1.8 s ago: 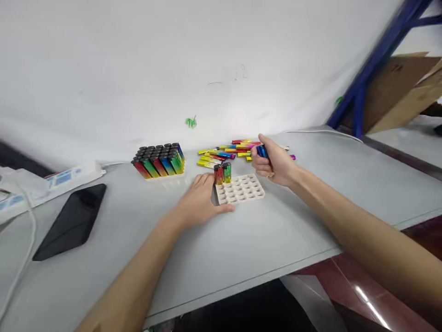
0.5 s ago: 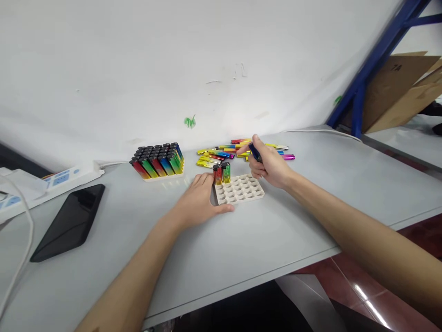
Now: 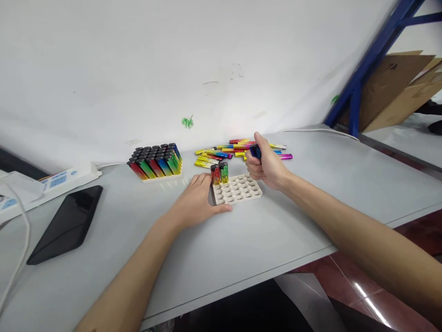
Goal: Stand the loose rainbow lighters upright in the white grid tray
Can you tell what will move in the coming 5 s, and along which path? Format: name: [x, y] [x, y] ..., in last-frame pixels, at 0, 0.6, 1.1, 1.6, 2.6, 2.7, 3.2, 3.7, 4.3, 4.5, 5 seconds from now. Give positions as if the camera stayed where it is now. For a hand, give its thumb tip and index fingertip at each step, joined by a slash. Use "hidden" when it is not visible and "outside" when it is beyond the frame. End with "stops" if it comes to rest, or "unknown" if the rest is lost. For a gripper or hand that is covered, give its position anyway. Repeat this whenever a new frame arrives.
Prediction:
blue-yellow lighter: [256, 153] [257, 153] [252, 157] [232, 169] stops
magenta-yellow lighter: [282, 156] [282, 156] [282, 156] [282, 156] [271, 153] [270, 154] [257, 172] [254, 172] [250, 154] [250, 149] [256, 154]
right hand: [252, 131]/[261, 158] [249, 135]/[260, 159] [249, 137]/[251, 163] [231, 160]/[233, 160] [270, 157]/[272, 151] [269, 157]/[271, 152] [255, 158]/[255, 157] [253, 174]/[255, 175] [250, 153]/[247, 156] [249, 146]/[247, 154] [251, 134]/[259, 159]

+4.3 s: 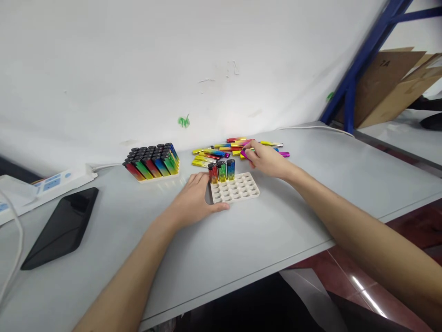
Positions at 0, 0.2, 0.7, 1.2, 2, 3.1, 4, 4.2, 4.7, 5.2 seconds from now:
magenta-yellow lighter: [247, 153] [247, 148] [253, 152] [250, 154] [242, 159] [238, 168] [234, 167] stops
magenta-yellow lighter: [282, 154] [282, 154] [282, 154] [282, 154] [282, 154] [282, 154] [277, 155] [280, 155] [284, 159] [261, 146]
right hand: [247, 152]/[244, 155] [246, 144]/[244, 153] [247, 133]/[256, 158] [243, 142]/[255, 159] [237, 142]/[240, 151] [233, 151]/[243, 161] [276, 161]/[277, 153] [282, 162]/[278, 153] [286, 162]/[285, 160] [255, 131]/[252, 143]

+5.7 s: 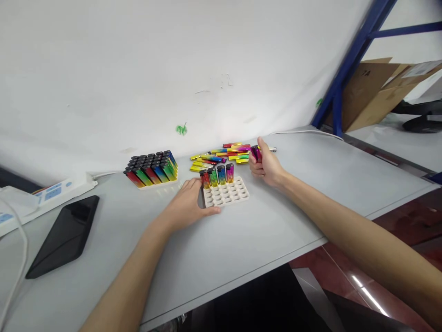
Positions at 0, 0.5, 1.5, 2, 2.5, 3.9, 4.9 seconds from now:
magenta-yellow lighter: [257, 155] [256, 157] [240, 165] [237, 168] stops
right hand: [255, 135]/[257, 160] [251, 147]/[259, 161] [237, 154]/[238, 160] [236, 162]/[236, 159] [253, 161]/[249, 160] [252, 141]/[254, 150] [252, 146]/[258, 161]

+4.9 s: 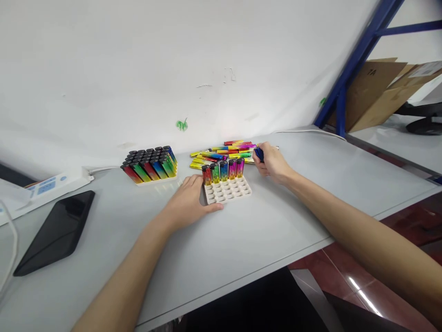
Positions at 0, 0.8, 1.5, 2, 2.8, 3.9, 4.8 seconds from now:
blue-yellow lighter: [260, 155] [258, 153] [225, 180] [224, 179] [212, 179] stops
silver-yellow lighter: [248, 160] [248, 160] [248, 160] [248, 160] [248, 160] [264, 151] [260, 153]
left hand: [224, 204]/[209, 185] [212, 185]/[207, 184] [215, 189]/[217, 189] [236, 213]/[221, 190] [218, 206]/[206, 172] [224, 205]/[213, 181] [224, 205]/[213, 179]
right hand: [255, 143]/[260, 159] [251, 142]/[253, 152] [220, 188]/[224, 180] [220, 189]/[228, 177] [257, 166]/[260, 162] [259, 132]/[255, 149] [257, 142]/[265, 159]

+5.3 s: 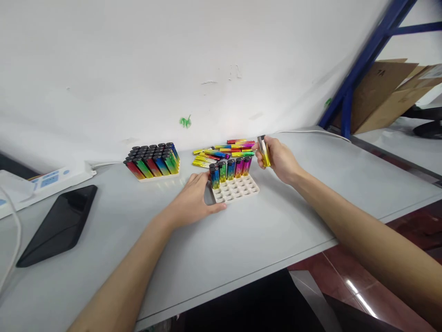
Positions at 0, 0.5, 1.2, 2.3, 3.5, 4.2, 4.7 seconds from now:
silver-yellow lighter: [264, 152] [236, 168] [224, 172] stops
silver-yellow lighter: [272, 146] [272, 146] [272, 146] [272, 146] [291, 144] [281, 141] [274, 146]
left hand: [226, 203]/[217, 178] [228, 201]/[216, 179] [223, 184]/[216, 182] [221, 185]/[215, 182] [228, 205]/[216, 175] stops
right hand: [262, 134]/[260, 151] [237, 165]/[243, 157] [223, 179]/[231, 172] [230, 168]/[228, 169] [284, 131]/[294, 133] [287, 116]/[276, 142] [271, 133]/[278, 150]

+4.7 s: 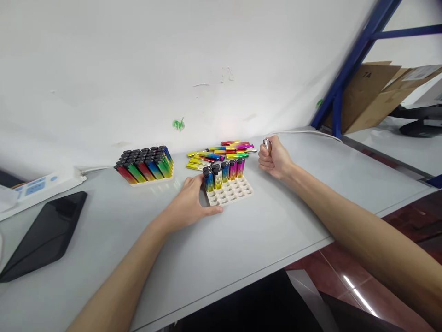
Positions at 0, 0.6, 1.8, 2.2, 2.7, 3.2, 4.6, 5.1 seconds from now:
silver-yellow lighter: [268, 148] [266, 147] [229, 174] stops
silver-yellow lighter: [248, 150] [248, 150] [248, 150] [248, 150] [248, 150] [253, 155] [270, 145] [264, 150]
right hand: [265, 134]/[271, 151] [264, 132]/[268, 152] [231, 174]/[233, 167] [233, 172]/[234, 168] [260, 150]/[257, 145] [259, 158]/[262, 155] [278, 117]/[268, 147] [261, 137]/[272, 156]

